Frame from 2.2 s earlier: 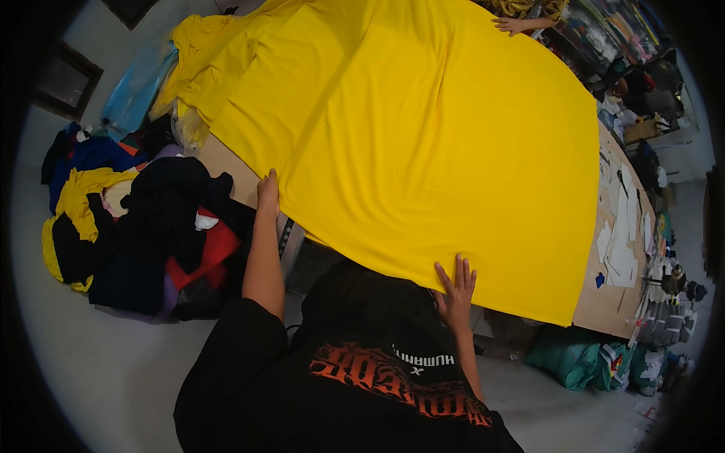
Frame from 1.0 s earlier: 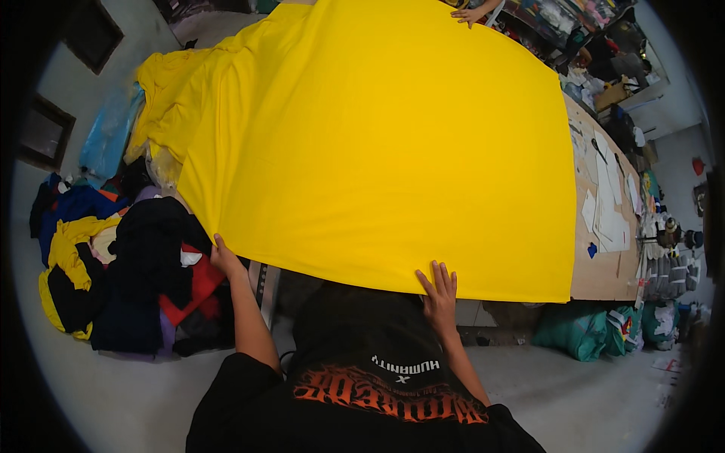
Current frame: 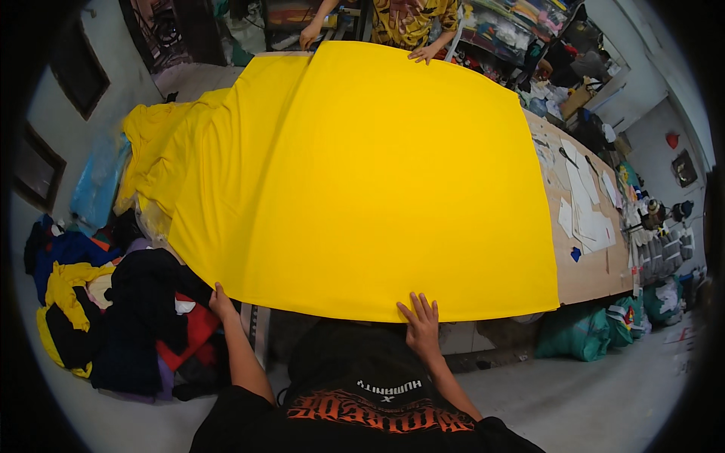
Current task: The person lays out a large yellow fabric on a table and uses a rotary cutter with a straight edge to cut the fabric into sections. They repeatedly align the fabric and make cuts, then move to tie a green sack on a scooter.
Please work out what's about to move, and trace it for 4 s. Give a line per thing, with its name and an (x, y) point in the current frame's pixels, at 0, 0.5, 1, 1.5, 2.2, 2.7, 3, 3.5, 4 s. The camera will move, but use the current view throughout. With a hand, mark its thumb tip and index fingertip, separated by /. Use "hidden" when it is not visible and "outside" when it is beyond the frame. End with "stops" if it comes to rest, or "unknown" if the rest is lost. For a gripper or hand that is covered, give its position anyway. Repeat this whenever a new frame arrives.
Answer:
large yellow fabric: (374, 181) (361, 192) (364, 187) (376, 178) (368, 187) stops
left hand: (215, 282)/(223, 285) (300, 240)/(295, 231) (315, 245)/(307, 229) (311, 247)/(304, 232) outside outside unknown
right hand: (414, 324)/(401, 304) (407, 270)/(402, 251) (390, 264)/(392, 245) (387, 266)/(391, 245) unknown

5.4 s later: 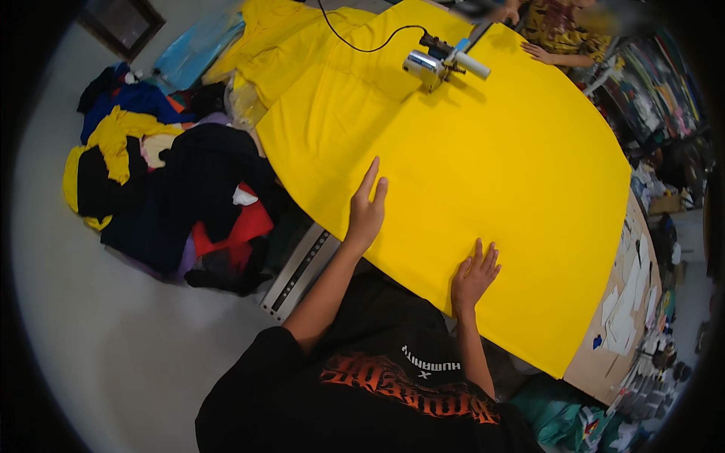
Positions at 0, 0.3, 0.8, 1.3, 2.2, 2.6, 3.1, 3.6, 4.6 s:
large yellow fabric: (464, 170) (464, 170) (464, 170) (464, 170) (464, 170) (464, 170) (464, 170) (464, 170) (338, 93)
electric rotary fabric cutter: (434, 65) (434, 65) (301, 213) (365, 140) outside stops
long metal straight edge rail: (301, 270) (301, 270) (301, 270) (301, 270) (301, 270) (411, 118) (413, 120) (412, 126) (333, 254)
left hand: (385, 180)/(377, 160) (369, 182)/(356, 172) (304, 259)/(300, 255) (382, 177)/(359, 165) (294, 225)/(296, 223) (288, 247)/(291, 263) (277, 244)/(280, 262) (279, 246)/(280, 265) (309, 179)/(296, 185)
right hand: (471, 261)/(481, 242) (473, 261)/(482, 242) (474, 262)/(483, 242) (472, 263)/(482, 243) (466, 251)/(476, 236) (388, 225)/(404, 202) (358, 222)/(379, 195) (401, 185)/(414, 167) outside/(614, 421)

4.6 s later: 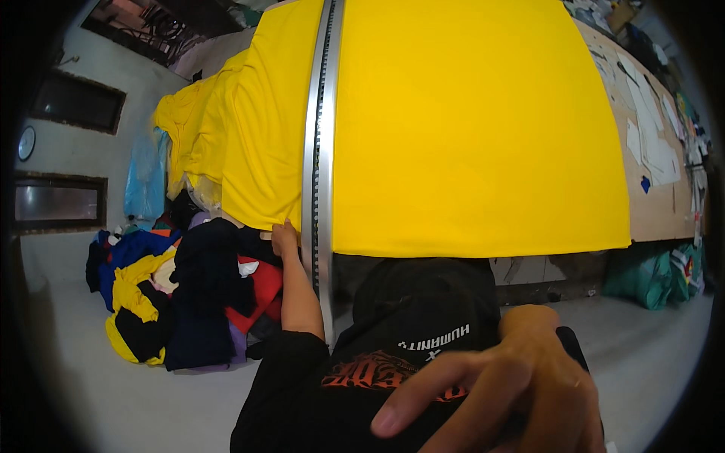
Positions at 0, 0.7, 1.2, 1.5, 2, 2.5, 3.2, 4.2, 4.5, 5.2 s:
large yellow fabric: (261, 136) (267, 103) (445, 98) (460, 105) (513, 97) (504, 104) (496, 97) (505, 100) (513, 100) (502, 107)
left hand: (288, 219)/(283, 230) (293, 154)/(299, 142) (625, 248)/(611, 249) (575, 187)/(580, 194) (395, 120)/(390, 119) (399, 175)/(392, 171) (378, 194)/(378, 195) (376, 208)/(376, 201) (347, 183)/(352, 184) (357, 223)/(356, 226)
right hand: outside (648, 340)/(649, 323) (629, 205)/(611, 198) (646, 207)/(632, 193) (636, 211)/(644, 219) (614, 223)/(619, 214) (597, 246)/(597, 246) (634, 222)/(631, 224) (632, 216)/(628, 219) (624, 226)/(623, 228)

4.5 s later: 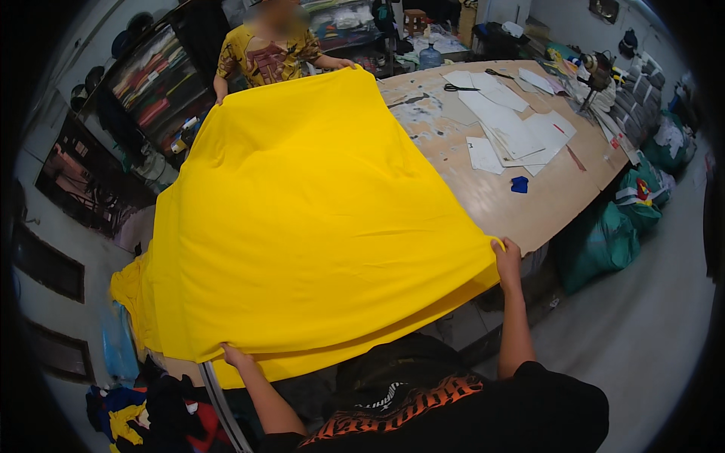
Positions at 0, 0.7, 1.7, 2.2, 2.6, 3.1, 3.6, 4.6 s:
large yellow fabric: (317, 221) (310, 233) (332, 245) (317, 244) (311, 239) stops
left hand: (219, 340)/(229, 338) (229, 366)/(239, 367) (228, 376)/(235, 379) (231, 379)/(242, 382) (235, 379)/(243, 383) (235, 380)/(245, 384) (234, 383)/(240, 385) (244, 344)/(231, 340)
right hand: (496, 242)/(495, 247) (502, 253)/(504, 254) (514, 258)/(517, 260) (511, 260)/(514, 262) (507, 265)/(511, 261) (512, 264)/(514, 260) (516, 264)/(516, 261) (457, 262)/(466, 245)

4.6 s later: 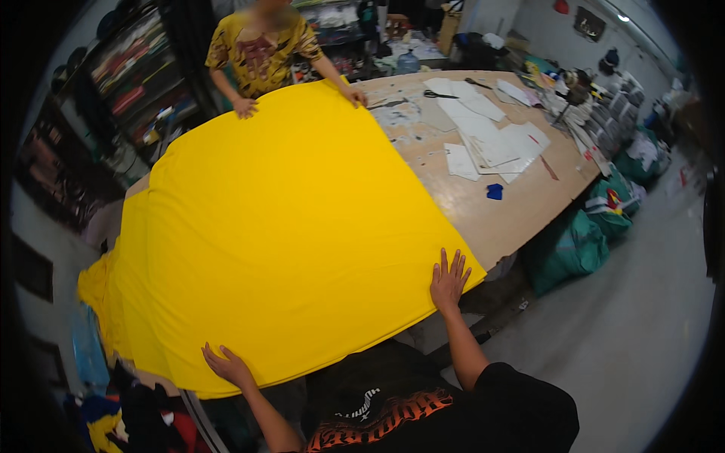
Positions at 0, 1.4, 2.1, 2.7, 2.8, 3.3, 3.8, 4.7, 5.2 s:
large yellow fabric: (289, 238) (240, 264) (231, 265) (236, 265) (235, 267) (225, 270) (250, 272) (339, 160) (339, 160)
left hand: (220, 348)/(206, 344) (181, 364)/(186, 363) (181, 364)/(191, 366) (177, 366)/(187, 370) (174, 368)/(183, 371) (172, 393)/(180, 392) (181, 387)/(192, 390) (288, 276)/(285, 263) (519, 277)/(520, 275)
right hand: (437, 267)/(446, 250) (362, 293)/(371, 276) unknown

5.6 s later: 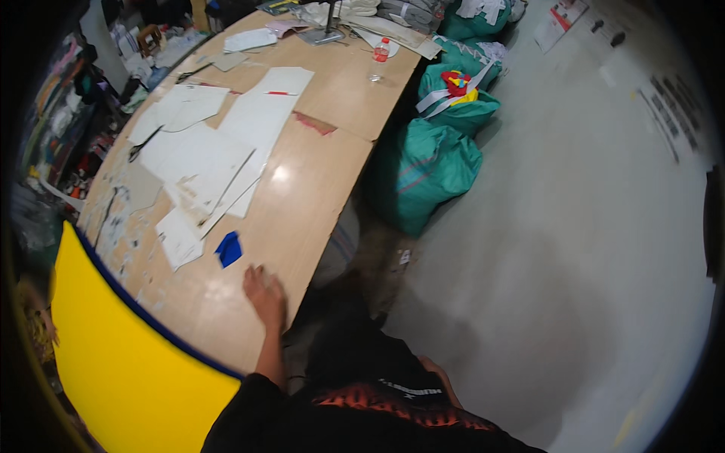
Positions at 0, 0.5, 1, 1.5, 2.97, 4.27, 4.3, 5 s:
left hand: (273, 278)/(260, 268) (323, 177)/(319, 166) (337, 124)/(323, 119) (350, 44)/(351, 59) (176, 50)/(189, 55) (107, 169)/(102, 184) (108, 169)/(103, 183) (112, 166)/(110, 177)
right hand: (409, 361)/(405, 365) (505, 126)/(498, 135) (398, 82)/(393, 70) (404, 101)/(396, 91) outside (68, 100)/(70, 104) (70, 97)/(71, 101) (87, 172)/(89, 174)

